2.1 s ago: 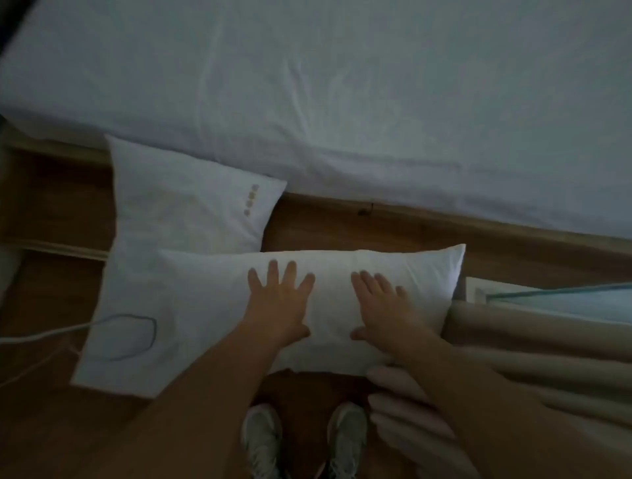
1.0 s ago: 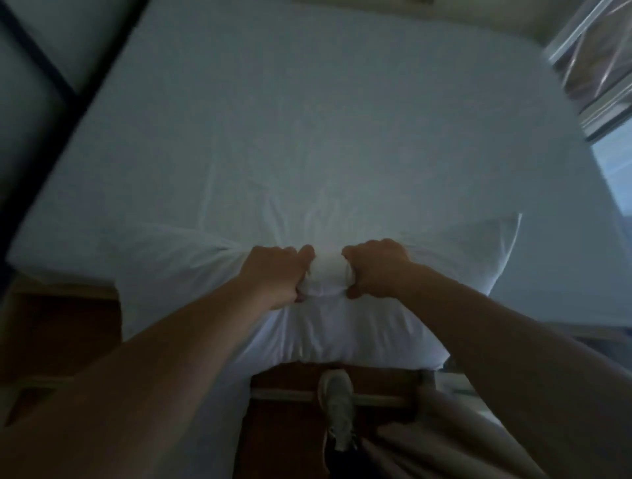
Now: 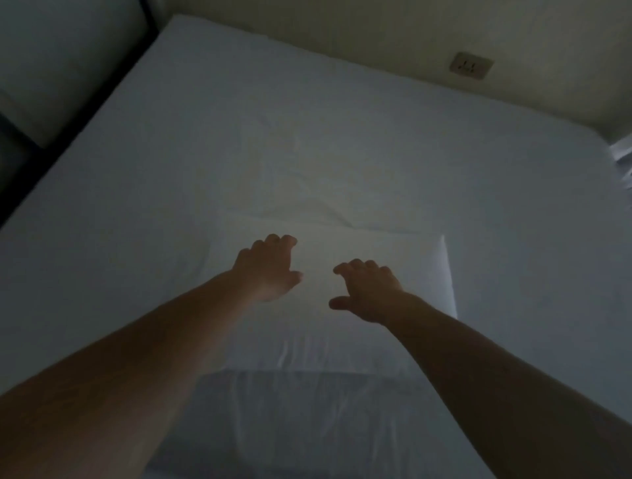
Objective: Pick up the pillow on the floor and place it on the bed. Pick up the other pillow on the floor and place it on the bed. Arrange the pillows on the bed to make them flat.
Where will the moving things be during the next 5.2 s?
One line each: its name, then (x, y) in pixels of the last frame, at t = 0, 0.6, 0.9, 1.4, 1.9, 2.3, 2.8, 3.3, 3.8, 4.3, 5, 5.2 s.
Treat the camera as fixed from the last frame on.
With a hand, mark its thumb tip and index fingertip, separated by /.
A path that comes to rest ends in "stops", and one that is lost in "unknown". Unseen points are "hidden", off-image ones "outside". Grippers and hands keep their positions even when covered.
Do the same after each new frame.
white pillow with longer gold lettering: outside outside outside outside outside outside (118, 258) (141, 253) (141, 253) (154, 247) (174, 239) (174, 236)
left hand: (303, 271)/(293, 236) (39, 470)/(33, 430) outside outside outside outside (54, 266)/(28, 232) (109, 268)/(92, 242) (130, 269)/(100, 228) (173, 250)/(119, 217) (176, 235)/(146, 210) (157, 220)/(156, 225)
right hand: (327, 300)/(336, 265) (108, 478)/(109, 409) outside outside outside outside (144, 227)/(111, 178) (168, 243)/(150, 204) (169, 247)/(142, 203) (206, 209)/(162, 174) (199, 203)/(182, 190) (196, 192)/(191, 191)

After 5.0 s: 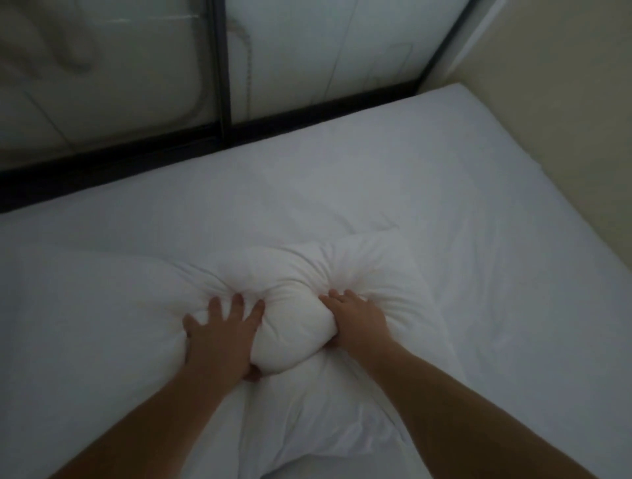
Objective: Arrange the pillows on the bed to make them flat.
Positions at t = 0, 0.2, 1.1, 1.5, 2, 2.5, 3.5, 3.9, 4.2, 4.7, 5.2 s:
white pillow with longer gold lettering: (257, 351) (259, 355) (425, 233) (383, 227) (393, 223) (385, 236) (446, 185) (453, 181) (465, 155) (437, 166) (437, 166)
left hand: (262, 367)/(258, 298) (259, 338)/(253, 329) (447, 231)/(418, 199) (407, 209)/(379, 182) (402, 213)/(376, 198) (390, 212)/(377, 208) (473, 188)/(437, 149) (455, 149)/(442, 151) (480, 107)/(465, 114) (473, 151)/(448, 130) (453, 148)/(428, 126)
right hand: (326, 337)/(320, 300) (337, 329)/(331, 318) (508, 220)/(507, 168) (426, 198)/(429, 176) (430, 198)/(435, 172) (421, 196)/(427, 192) (489, 151)/(479, 132) (493, 131)/(490, 135) (521, 92)/(515, 97) (467, 151)/(454, 132) (476, 138)/(468, 115)

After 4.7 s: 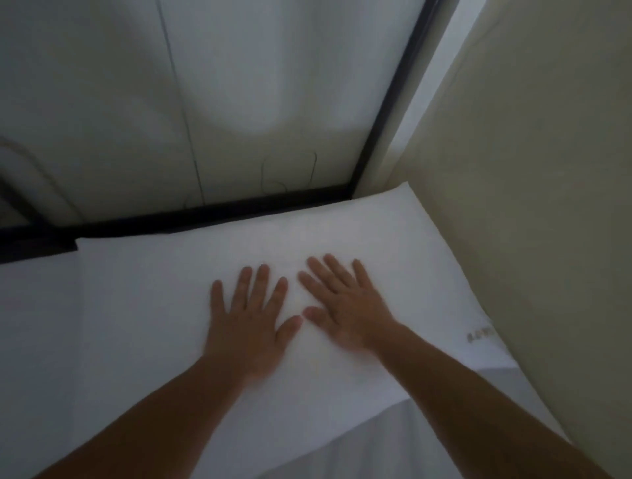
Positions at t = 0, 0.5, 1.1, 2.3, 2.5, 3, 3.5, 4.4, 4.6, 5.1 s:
left hand: (297, 313)/(281, 270) (259, 306)/(241, 264) (200, 358)/(185, 316) unknown
right hand: (307, 305)/(303, 269) (310, 291)/(314, 252) (398, 299)/(428, 284) unknown

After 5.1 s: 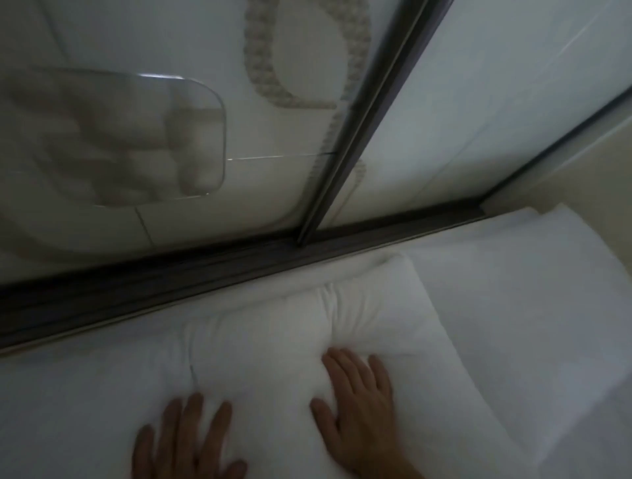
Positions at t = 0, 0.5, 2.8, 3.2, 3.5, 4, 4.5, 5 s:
white pillow with short gold lettering: (267, 410) (260, 420) (242, 408) (248, 470) (220, 471) (216, 471) outside outside
left hand: (235, 443)/(219, 402) (226, 434)/(203, 441) unknown
right hand: (313, 399)/(323, 358) (310, 373)/(324, 388) (298, 374)/(308, 379) (346, 409)/(352, 411) (282, 446)/(303, 413) (312, 378)/(327, 387) (288, 444)/(292, 388) (275, 444)/(273, 389)

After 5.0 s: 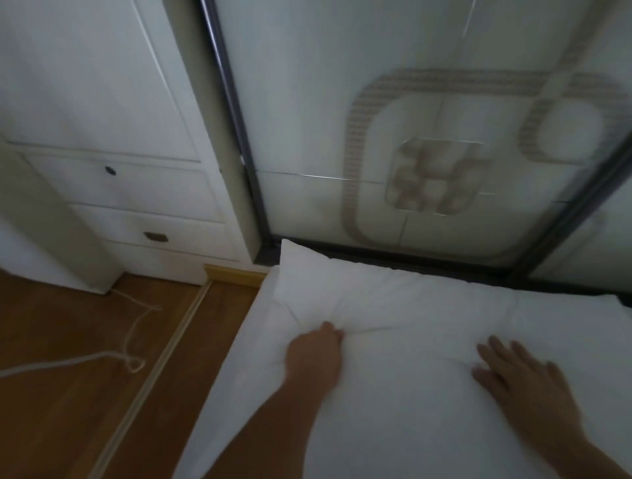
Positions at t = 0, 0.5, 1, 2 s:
left hand: (337, 328)/(326, 337) (336, 319)/(326, 342) (382, 370)/(367, 322) (424, 463)/(369, 402)
right hand: (477, 368)/(479, 341) (504, 354)/(496, 348) (514, 401)/(532, 362) (571, 451)/(610, 432)

